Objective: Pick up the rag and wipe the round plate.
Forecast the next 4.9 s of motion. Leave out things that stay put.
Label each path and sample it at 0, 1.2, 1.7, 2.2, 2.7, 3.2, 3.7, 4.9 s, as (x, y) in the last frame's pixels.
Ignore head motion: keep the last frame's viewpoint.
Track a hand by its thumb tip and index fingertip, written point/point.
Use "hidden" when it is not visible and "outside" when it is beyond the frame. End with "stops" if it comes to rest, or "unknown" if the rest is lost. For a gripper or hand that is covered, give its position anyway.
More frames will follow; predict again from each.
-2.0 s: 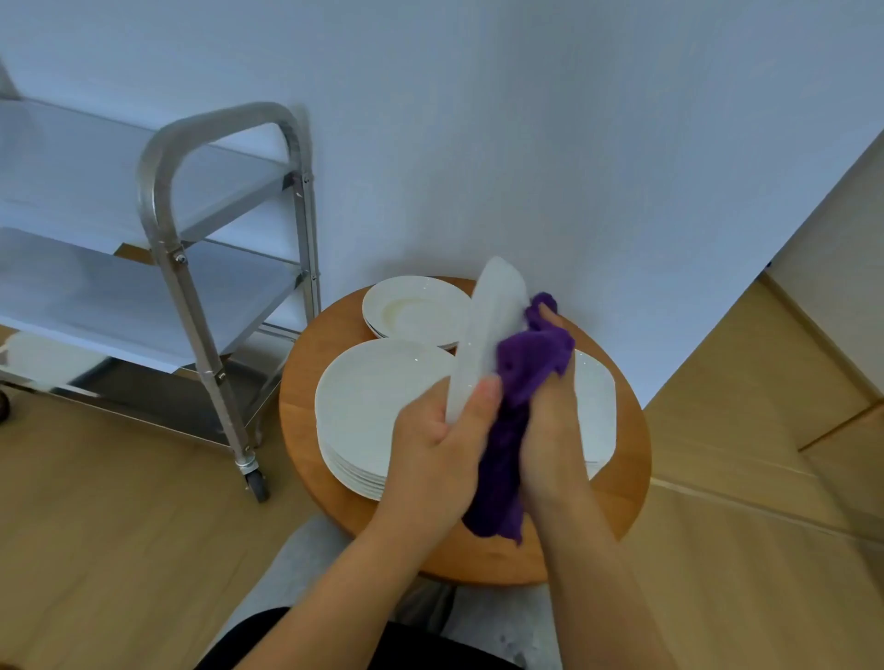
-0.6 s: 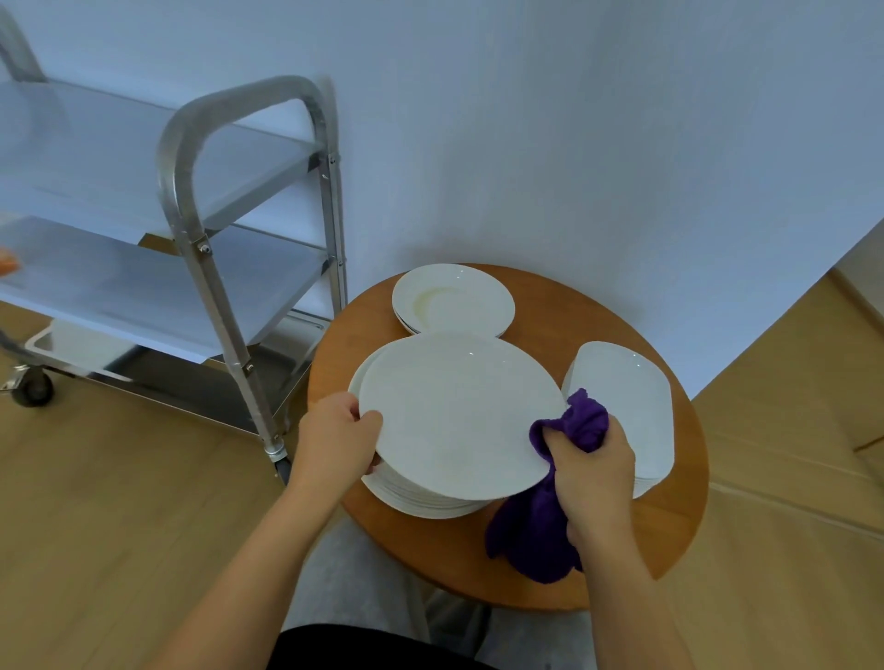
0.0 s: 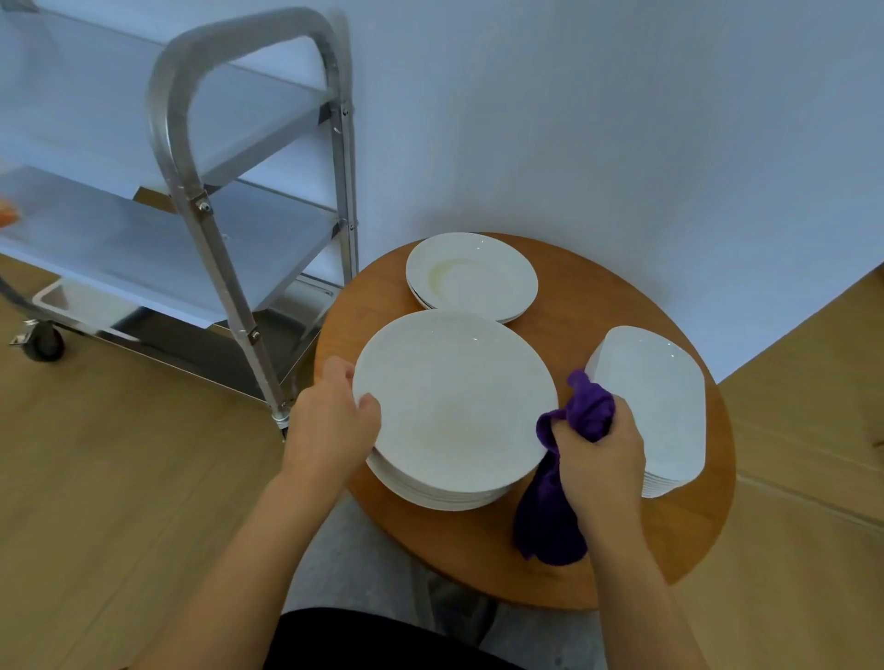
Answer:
purple rag: (558, 477) (545, 389) (577, 383) (599, 531) (740, 443) (606, 481) (621, 520) (572, 422)
round white plate: (454, 401) (421, 443) stops
round white plate: (471, 276) (468, 275) (507, 214) (526, 390) (549, 465) (589, 516) (582, 492) (560, 525)
left hand: (370, 388)/(355, 365) (413, 274)/(414, 275) (424, 221)/(427, 219) (433, 322)/(439, 332) (469, 395)/(484, 371) (473, 429)/(510, 415) (476, 437)/(505, 420) (465, 415)/(517, 405)
right hand: (555, 411)/(572, 406) (524, 337)/(539, 327) (609, 321)/(613, 318) (608, 439)/(613, 421) (677, 424)/(717, 324) (483, 436)/(523, 349) (493, 475)/(531, 396) (556, 452)/(549, 362)

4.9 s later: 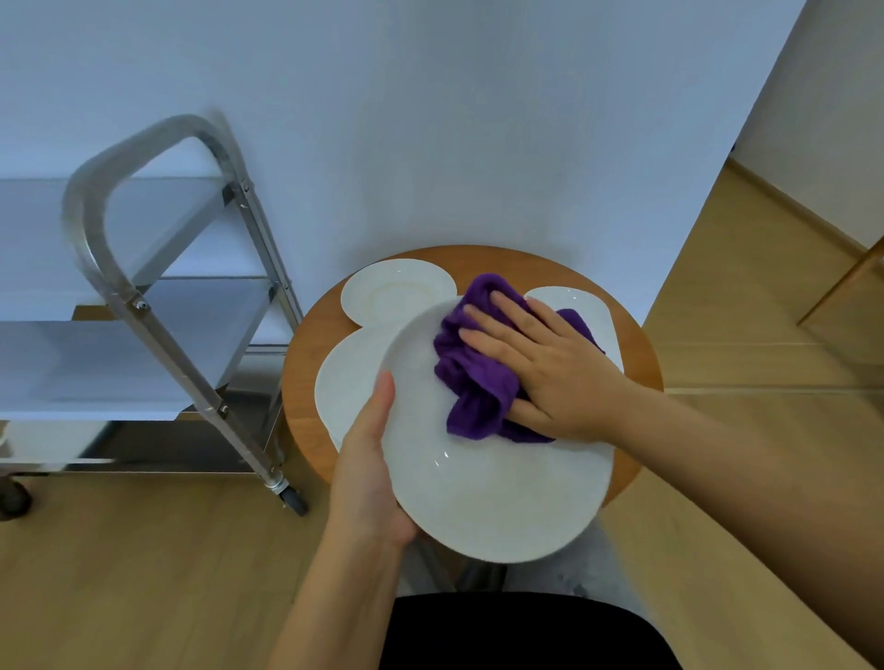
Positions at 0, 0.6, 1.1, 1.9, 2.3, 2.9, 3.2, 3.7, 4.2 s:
purple rag: (486, 362) (485, 415) (602, 337) (459, 288) (552, 344) (586, 353) (517, 403) (503, 376) (541, 438)
round white plate: (495, 435) (469, 357) (493, 315) (471, 397) (435, 303) (460, 375) (448, 341) (446, 313) (491, 339)
left hand: (392, 374)/(432, 357) (391, 342)/(420, 351) (380, 331)/(447, 346) (489, 329)/(441, 305) (382, 289)/(347, 271) (358, 300)/(409, 298) (416, 315)/(426, 305) (478, 341)/(493, 322) (438, 339)/(433, 281)
right hand: (480, 387)/(457, 325) (411, 457)/(408, 368) (520, 346)/(555, 284) (412, 241)/(410, 232) (563, 235)/(532, 275) (558, 266)/(548, 302) (524, 313)/(521, 312) (464, 278)/(466, 268) (544, 339)/(533, 326)

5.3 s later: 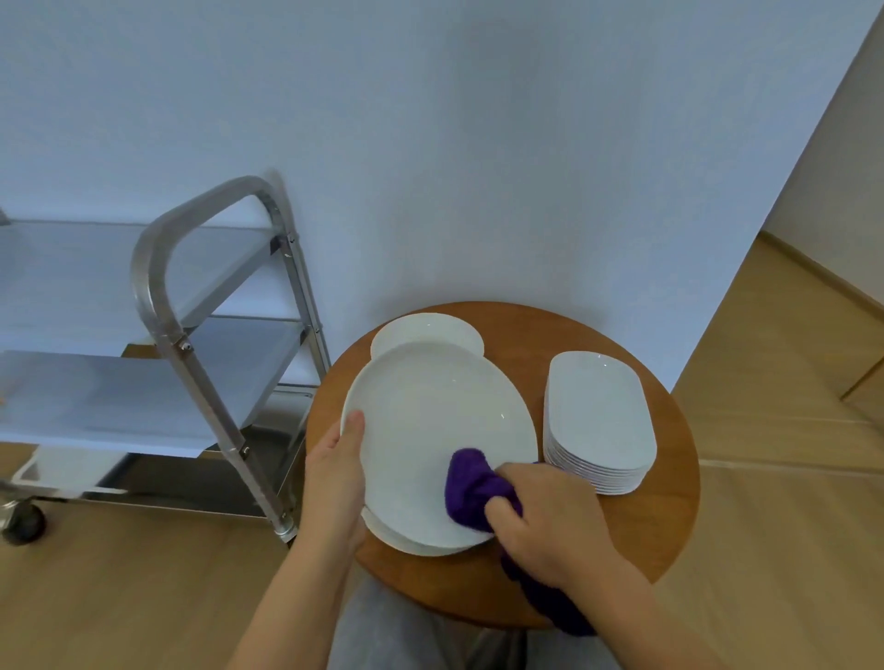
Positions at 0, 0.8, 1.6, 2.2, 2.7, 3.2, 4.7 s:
purple rag: (486, 504) (516, 485) (495, 407) (476, 387) (501, 419) (631, 556) (525, 617)
round white plate: (439, 443) (423, 441) (384, 456) stops
round white plate: (427, 332) (427, 332) (427, 332) (420, 327) (413, 320) (507, 492) (532, 579)
left hand: (354, 403)/(363, 408) (345, 440)/(348, 429) (378, 362)/(375, 372) (383, 367)/(379, 362) (359, 369)/(359, 357) (407, 459)/(412, 452) (395, 504)/(436, 492)
right hand: (481, 487)/(489, 505) (513, 444)/(513, 462) (484, 334)/(485, 355) (472, 357)/(470, 369) (494, 346)/(502, 356) (605, 509)/(625, 504) (517, 646)/(484, 610)

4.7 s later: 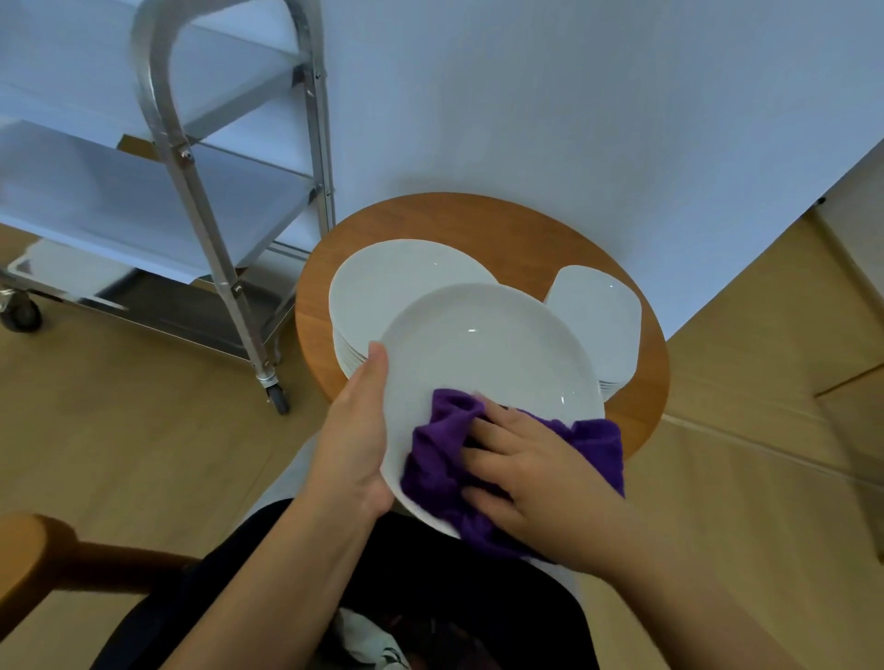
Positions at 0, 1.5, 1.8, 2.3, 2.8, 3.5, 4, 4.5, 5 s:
purple rag: (470, 463) (521, 393) (449, 403) (523, 445) (573, 465) (575, 327) (575, 384) (609, 391) (536, 369)
round white plate: (490, 401) (464, 392) (494, 356) (573, 270) (505, 336) (491, 393) (500, 305) (499, 373) (471, 347)
left hand: (373, 340)/(414, 345) (359, 300)/(385, 316) (374, 285)/(411, 307) (421, 272)/(426, 283) (433, 318)/(435, 300) (479, 380)/(490, 336) (473, 315)/(463, 272) (440, 307)/(462, 283) (490, 326)/(521, 300)
right hand: (456, 481)/(434, 451) (513, 388)/(533, 328) (372, 488)/(430, 351) (506, 353)/(589, 308) (637, 348)/(602, 375) (534, 302)/(524, 290) (577, 336)/(589, 335) (594, 342)/(582, 343) (494, 288)/(512, 226)

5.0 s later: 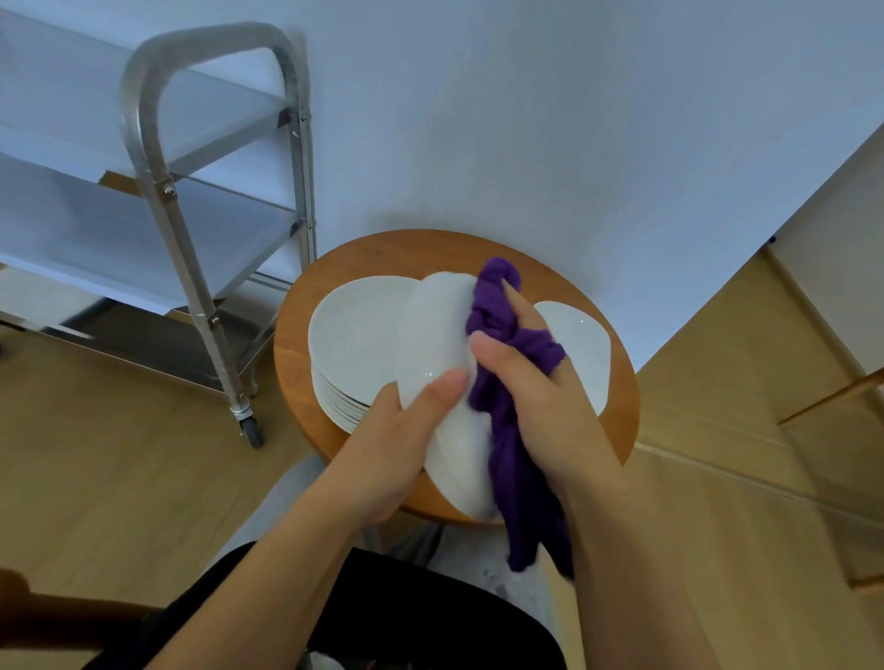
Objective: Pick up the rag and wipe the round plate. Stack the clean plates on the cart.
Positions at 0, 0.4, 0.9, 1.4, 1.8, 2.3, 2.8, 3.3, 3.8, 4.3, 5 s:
purple rag: (508, 407) (505, 418) (532, 395) (546, 319) (535, 257) (481, 302) (490, 314) (480, 322) stops
round white plate: (446, 387) (427, 376) (391, 302) (423, 320) (414, 342) (408, 342) (404, 345) (403, 342) hidden hidden hidden
stack of round white plates: (356, 359) (356, 359) (356, 359) (356, 359) (356, 359) (356, 359) (356, 359) (356, 359) (388, 292) (399, 279) (406, 302)
left hand: (463, 368)/(492, 344) (401, 344)/(421, 313) (400, 294)/(406, 289) (446, 381)/(479, 332) (421, 407)/(452, 365) (416, 415)/(441, 369) (418, 407)/(428, 360) (351, 333)/(317, 298) (343, 315)/(340, 312) (347, 303)/(352, 317) (360, 308)/(358, 317)
right hand: (468, 332)/(485, 272) (472, 406)/(478, 363) (539, 320)/(536, 328) (543, 247)/(550, 236) (533, 198)/(557, 185) (452, 292)/(464, 304) (461, 300)/(462, 327) (496, 318)/(474, 334) (498, 297)/(458, 308) (455, 335)/(451, 349) (440, 351)/(455, 358)

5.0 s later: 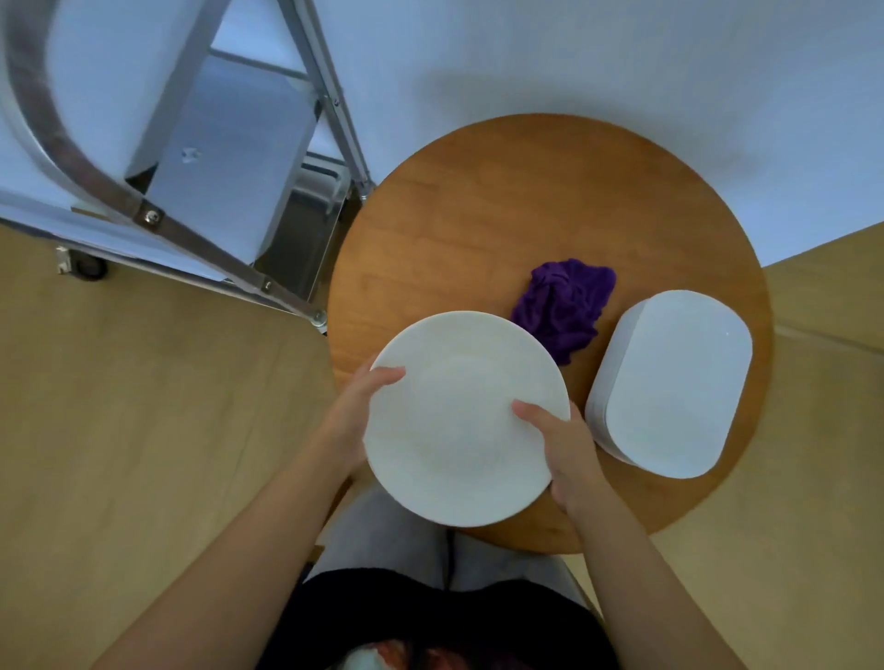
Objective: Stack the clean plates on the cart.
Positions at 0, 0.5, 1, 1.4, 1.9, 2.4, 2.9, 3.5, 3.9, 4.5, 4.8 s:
stack of round white plates: (466, 419) (466, 415) (250, 395) outside outside outside outside outside outside stops
left hand: (412, 373)/(412, 359) (389, 395)/(410, 374) (141, 350)/(230, 329) outside outside outside outside outside outside outside outside
right hand: (511, 400)/(529, 381) (531, 410)/(518, 378) (408, 354)/(402, 341) outside outside outside outside outside outside outside outside/(13, 267)

